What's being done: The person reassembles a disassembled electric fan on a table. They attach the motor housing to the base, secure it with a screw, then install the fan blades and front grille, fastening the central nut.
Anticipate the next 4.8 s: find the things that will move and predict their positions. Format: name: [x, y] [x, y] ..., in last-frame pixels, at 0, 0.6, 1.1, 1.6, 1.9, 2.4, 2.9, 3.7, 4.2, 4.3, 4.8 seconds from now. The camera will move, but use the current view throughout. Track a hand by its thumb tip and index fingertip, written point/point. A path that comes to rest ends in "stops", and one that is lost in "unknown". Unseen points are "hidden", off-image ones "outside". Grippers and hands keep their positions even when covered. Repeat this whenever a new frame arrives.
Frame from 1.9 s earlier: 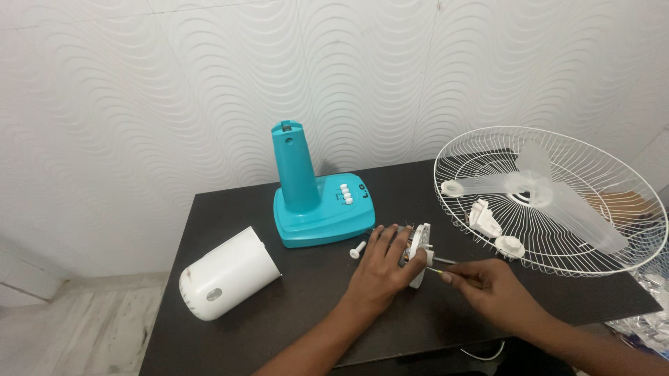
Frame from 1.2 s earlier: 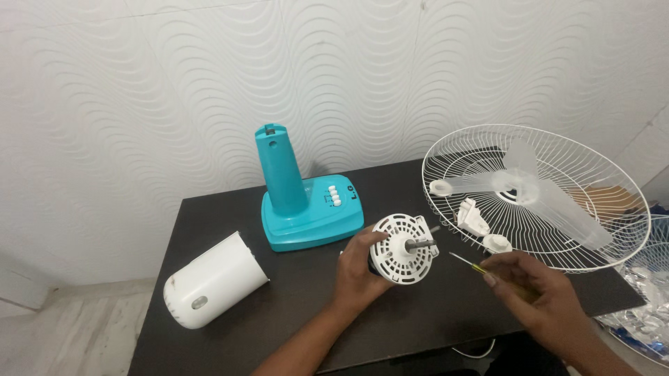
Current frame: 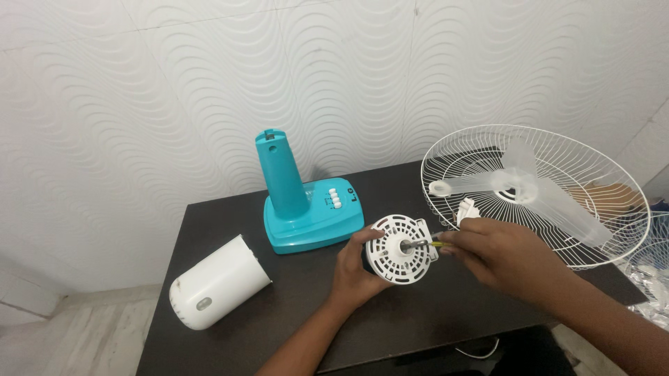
yellow-handled screwdriver: [440, 244] [434, 240] [461, 257] [442, 254] hidden hidden hidden hidden hidden hidden hidden
fan motor with white vented plate and shaft: [397, 250] [399, 251] [397, 249] [402, 261] [408, 258] [406, 251] [409, 252] [415, 238] [419, 232] stops
white cylindrical motor housing: [219, 283] [219, 283] [219, 283] [219, 283] [219, 283] [219, 283] [219, 283] [266, 281] [264, 297] [267, 291] [282, 285]
left hand: [408, 276]/[381, 234] [409, 276]/[385, 235] [407, 275]/[381, 232] [398, 281]/[400, 248] [400, 281]/[408, 243] [402, 279]/[400, 255] [212, 309]/[170, 242] [252, 297]/[234, 265] [333, 311]/[325, 289] [336, 310]/[331, 290] [409, 302]/[359, 248]
right hand: [452, 258]/[439, 235] [439, 251]/[431, 239] [465, 268]/[466, 257] [435, 279]/[441, 235] [397, 296]/[428, 218] [407, 279]/[423, 217] [411, 277]/[425, 217] [424, 257]/[430, 215] [429, 242]/[431, 208] [428, 243]/[431, 208] [425, 244]/[427, 212]

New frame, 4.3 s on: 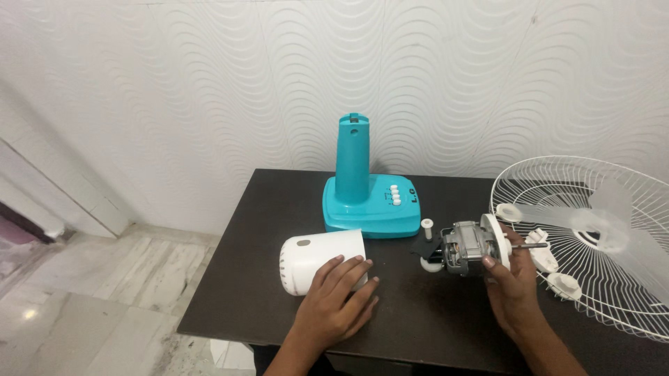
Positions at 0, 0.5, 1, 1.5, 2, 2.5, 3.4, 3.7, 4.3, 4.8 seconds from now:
fan motor with white vented plate and shaft: [476, 248] [470, 248] [473, 248] [477, 248] [474, 249] [472, 253] [473, 243] [460, 248] [441, 252] [430, 255]
white cylindrical motor housing: [321, 261] [340, 259] [340, 259] [340, 259] [340, 259] [340, 259] [375, 263] [382, 267] stops
left hand: [373, 301]/[373, 280] [451, 315]/[411, 247] [450, 318]/[442, 260] [426, 268]/[439, 208] [441, 274]/[444, 207] [335, 299]/[302, 239] [375, 311]/[342, 235] [379, 317]/[355, 245] [391, 317]/[367, 245] [414, 314]/[384, 238]
right hand: [483, 262]/[494, 227] [480, 261]/[488, 230] [484, 259]/[490, 229] [490, 261]/[491, 231] [489, 263]/[492, 230] [485, 267]/[489, 232] [487, 266]/[494, 217] [479, 277]/[475, 220] [432, 290]/[436, 235] [422, 307]/[423, 245]

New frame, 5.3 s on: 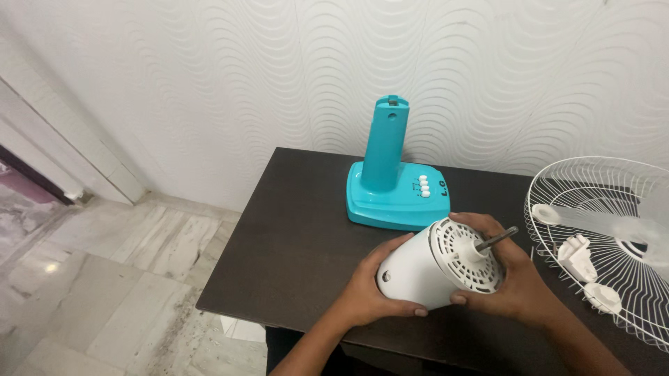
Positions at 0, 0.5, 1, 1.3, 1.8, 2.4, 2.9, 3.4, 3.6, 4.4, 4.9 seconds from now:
fan motor with white vented plate and shaft: [465, 257] [456, 260] [465, 259] [452, 259] [437, 251] [436, 241] [429, 240] [433, 239] [432, 233] [425, 235] [437, 233]
left hand: [422, 315]/[411, 238] [438, 321]/[420, 232] [460, 309]/[433, 227] [453, 299]/[426, 225] [439, 302]/[420, 221] [440, 305]/[415, 217] [416, 281]/[406, 208] [422, 279]/[402, 201] [421, 275]/[390, 200] [415, 278]/[384, 202] [436, 290]/[403, 217]
right hand: [453, 300]/[453, 220] [442, 301]/[440, 230] [445, 300]/[449, 234] [432, 300]/[439, 238] [437, 302]/[418, 228] [465, 257]/[445, 222] [451, 287]/[452, 256] [444, 278]/[454, 255] [435, 278]/[422, 257] [430, 278]/[412, 262] [465, 273]/[469, 250]

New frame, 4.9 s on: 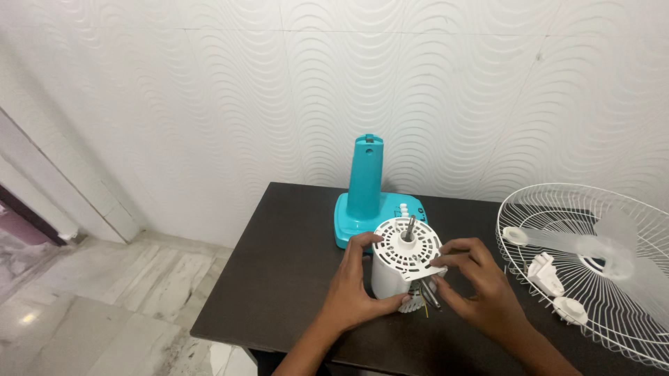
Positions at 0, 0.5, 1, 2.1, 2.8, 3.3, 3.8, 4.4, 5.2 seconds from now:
fan motor with white vented plate and shaft: [407, 249] [404, 249] [402, 258] [449, 292] [445, 296] [439, 300] [443, 296] [438, 294] [441, 282]
white cylindrical motor housing: [389, 281] [389, 282] [386, 286] [422, 286] [416, 288] [413, 292] [416, 292] [415, 290] [409, 280]
left hand: [408, 299]/[378, 235] [413, 297]/[382, 227] [410, 305]/[383, 243] [416, 322]/[425, 254] [413, 321]/[420, 258] [409, 325]/[415, 262] [417, 337]/[424, 260] [415, 325]/[437, 255] [429, 320]/[422, 237]
right hand: [433, 283]/[434, 262] [434, 284]/[440, 265] [431, 292]/[431, 270] [452, 333]/[455, 264] [436, 332]/[446, 269] [430, 341]/[434, 276] [429, 339]/[444, 269] [431, 338]/[435, 270] [427, 327]/[443, 243]

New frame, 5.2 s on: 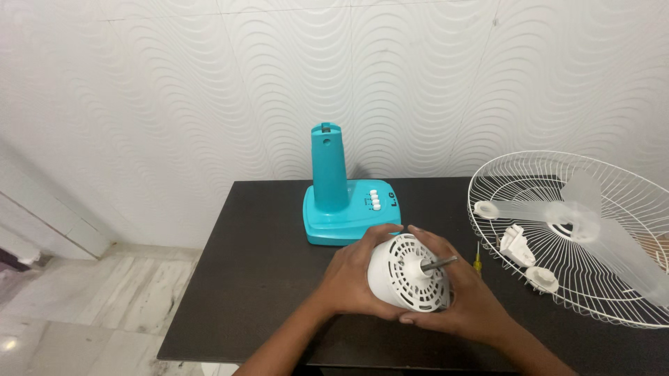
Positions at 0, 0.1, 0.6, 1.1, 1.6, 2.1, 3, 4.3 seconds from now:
fan motor with white vented plate and shaft: [416, 273] [410, 268] [379, 264] [379, 263] [377, 261] [362, 252] [369, 254] [353, 231]
white cylindrical motor housing: [384, 274] [376, 281] [378, 303] [376, 302] [377, 299] [370, 290] [374, 290] [360, 276]
white plastic neck bracket: [516, 245] [516, 245] [516, 245] [516, 245] [516, 245] [516, 245] [516, 245] [444, 259]
left hand: [407, 314]/[394, 227] [401, 311]/[389, 226] [385, 309]/[367, 240] [390, 316]/[347, 227] [399, 310]/[359, 242] [387, 297]/[346, 239] [393, 301]/[352, 240] [375, 270]/[338, 231]
right hand: [404, 322]/[415, 231] [400, 313]/[408, 226] [402, 298]/[428, 219] [399, 308]/[413, 228] [410, 312]/[419, 234] [522, 247]/[535, 220] [540, 246]/[535, 228] [450, 267]/[446, 237]

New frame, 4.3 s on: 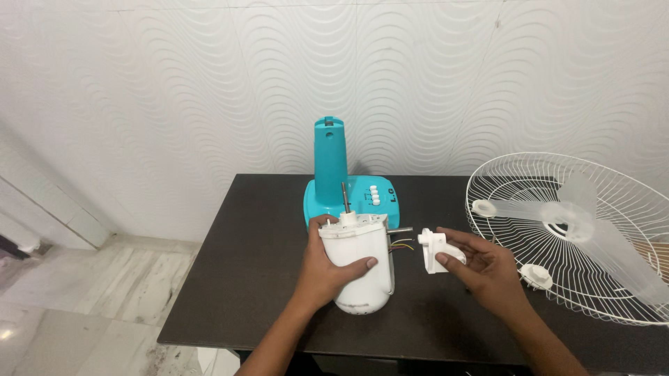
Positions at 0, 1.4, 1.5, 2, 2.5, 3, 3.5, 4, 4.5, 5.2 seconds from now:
fan motor with white vented plate and shaft: [351, 222] [389, 241] [390, 237] [377, 237] [293, 222] [277, 227] [282, 222] [277, 220] [270, 214] hidden
white cylindrical motor housing: [358, 265] [385, 279] [383, 276] [365, 271] [306, 262] [296, 266] [285, 265] [272, 265] stops
white plastic neck bracket: [439, 252] [432, 277] [429, 277] [412, 283] [324, 210] [304, 218] [323, 244] [316, 252] [308, 245] [302, 236]
left hand: [372, 259]/[337, 222] [400, 300]/[361, 219] [397, 296]/[362, 216] [376, 292]/[354, 218] [287, 252]/[279, 239] [277, 259]/[273, 238] [291, 254]/[256, 229] [287, 247]/[249, 222] [313, 266]/[309, 234] [312, 257]/[302, 222]
right hand: [444, 259]/[441, 230] [433, 276]/[430, 262] [430, 276]/[426, 262] [415, 283]/[410, 263] [383, 239]/[375, 219] [341, 221]/[335, 194] [346, 251]/[339, 243] [332, 256]/[329, 248] [327, 244]/[322, 241] [321, 165]/[351, 135]

